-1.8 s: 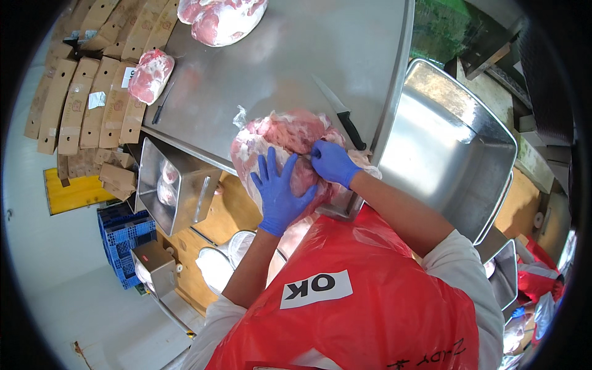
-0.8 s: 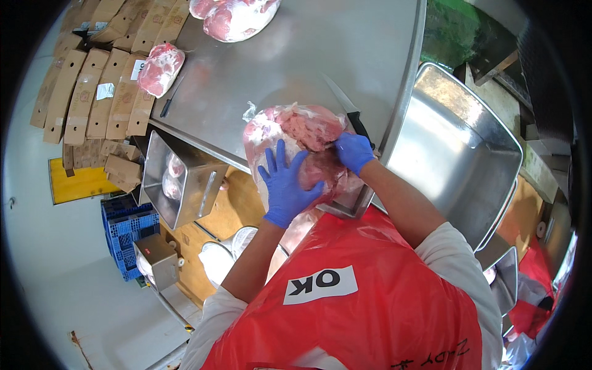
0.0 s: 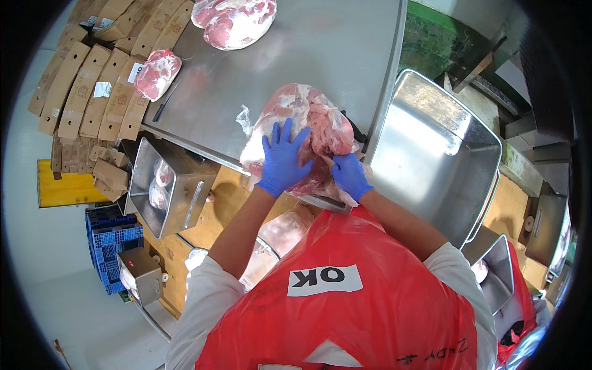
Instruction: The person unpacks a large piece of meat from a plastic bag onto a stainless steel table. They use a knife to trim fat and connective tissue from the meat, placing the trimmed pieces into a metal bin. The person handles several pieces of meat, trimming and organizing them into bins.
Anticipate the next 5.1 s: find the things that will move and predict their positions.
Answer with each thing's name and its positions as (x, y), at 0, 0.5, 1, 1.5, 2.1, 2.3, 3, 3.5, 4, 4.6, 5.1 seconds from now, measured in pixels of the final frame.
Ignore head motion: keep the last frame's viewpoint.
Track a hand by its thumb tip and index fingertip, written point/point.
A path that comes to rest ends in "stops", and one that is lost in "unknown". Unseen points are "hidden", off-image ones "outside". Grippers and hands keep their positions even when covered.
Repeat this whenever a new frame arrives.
large piece of raw pork: (301, 137) (312, 123) (313, 120) (311, 116) (293, 109) stops
clear plastic bag: (319, 187) (321, 180) (321, 177) (314, 174) (321, 171) (290, 172) (287, 162) (258, 158) (184, 252) hidden hidden
left hand: (310, 164)/(303, 129) (305, 157)/(272, 119) (318, 155)/(296, 111) (314, 146)/(283, 110) (303, 127)/(281, 93) (332, 167)/(317, 131) (290, 174)/(261, 146) (250, 162)/(248, 159) (180, 263)/(174, 257) (253, 254)/(244, 254) (235, 104)/(235, 100)
right hand: (335, 165)/(335, 163) (335, 155)/(345, 142) (336, 129)/(331, 132) (336, 143)/(339, 141) (357, 149)/(355, 149) (350, 134)/(343, 136) (390, 182)/(389, 178) (414, 210)/(416, 205) (426, 200)/(426, 198) (426, 202)/(426, 200) (416, 224)/(417, 224)

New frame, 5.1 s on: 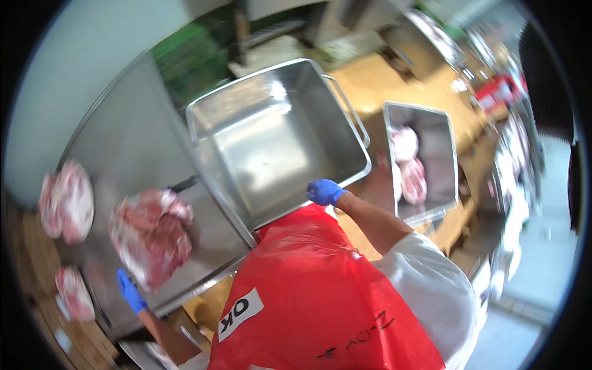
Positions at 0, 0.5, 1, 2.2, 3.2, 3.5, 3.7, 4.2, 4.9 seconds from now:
large piece of raw pork: (152, 237) (153, 236) (163, 239) (218, 248) (383, 178) (414, 175) (397, 169) stops
left hand: (124, 272)/(123, 269) (117, 206)/(121, 202) (122, 239)/(125, 235) (184, 268)/(189, 254) (403, 164)/(401, 157) (422, 178)/(411, 168) (335, 192)/(331, 176) (215, 256)/(198, 250) (223, 274)/(207, 270)
right hand: (309, 196)/(311, 193) (316, 221)/(319, 219) (213, 238)/(213, 222) (216, 209)/(214, 219) (441, 200)/(429, 188) (438, 210)/(431, 202) (387, 235)/(384, 240) (380, 200)/(382, 203) (373, 202)/(375, 206)

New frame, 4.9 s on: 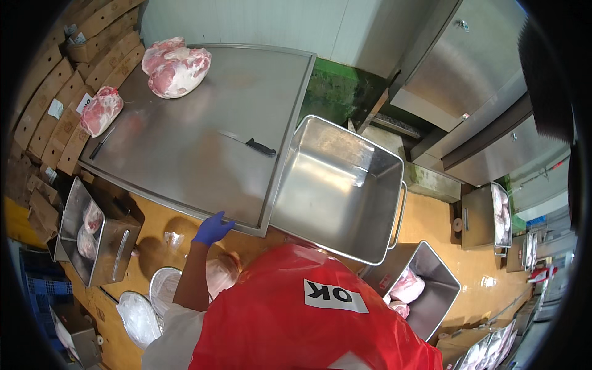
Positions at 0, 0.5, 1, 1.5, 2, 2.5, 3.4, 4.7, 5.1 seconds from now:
wheeled steel meat bin: (416, 289) (416, 289) (416, 289) (416, 289) (416, 289) (416, 289) (416, 289) (416, 289) (409, 308)
left hand: (233, 225)/(222, 213) (225, 229)/(217, 220) (265, 196)/(263, 193) (323, 210)/(323, 202) (337, 225)/(338, 217) (357, 240)/(359, 234) (367, 245)/(370, 237) (296, 272)/(287, 264) (271, 276)/(263, 272)
right hand: (368, 288)/(366, 294) (365, 272)/(365, 275) (355, 316)/(352, 319) (325, 340)/(320, 341) (306, 347)/(300, 348) (286, 348)/(280, 346) (281, 346)/(276, 344) (331, 358)/(325, 360) (362, 334)/(370, 334)

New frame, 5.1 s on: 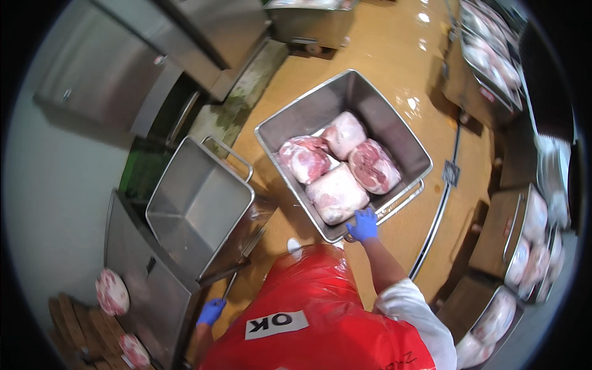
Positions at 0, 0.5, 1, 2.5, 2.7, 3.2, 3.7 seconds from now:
wheeled steel meat bin: (343, 155) (344, 157) (342, 153) (340, 144) (341, 144) (334, 134) (336, 132)
left hand: (225, 300)/(224, 303) (213, 302)/(215, 304) (198, 274)/(199, 278) (185, 154)/(184, 157) (182, 146)/(182, 150) (173, 155)/(174, 161) (195, 156)/(196, 161)
right hand: (350, 226)/(360, 213) (346, 227)/(347, 228) (337, 224)/(344, 228) (285, 207)/(301, 217) (286, 206)/(303, 211) (290, 159)/(297, 165) (297, 131)/(305, 135)

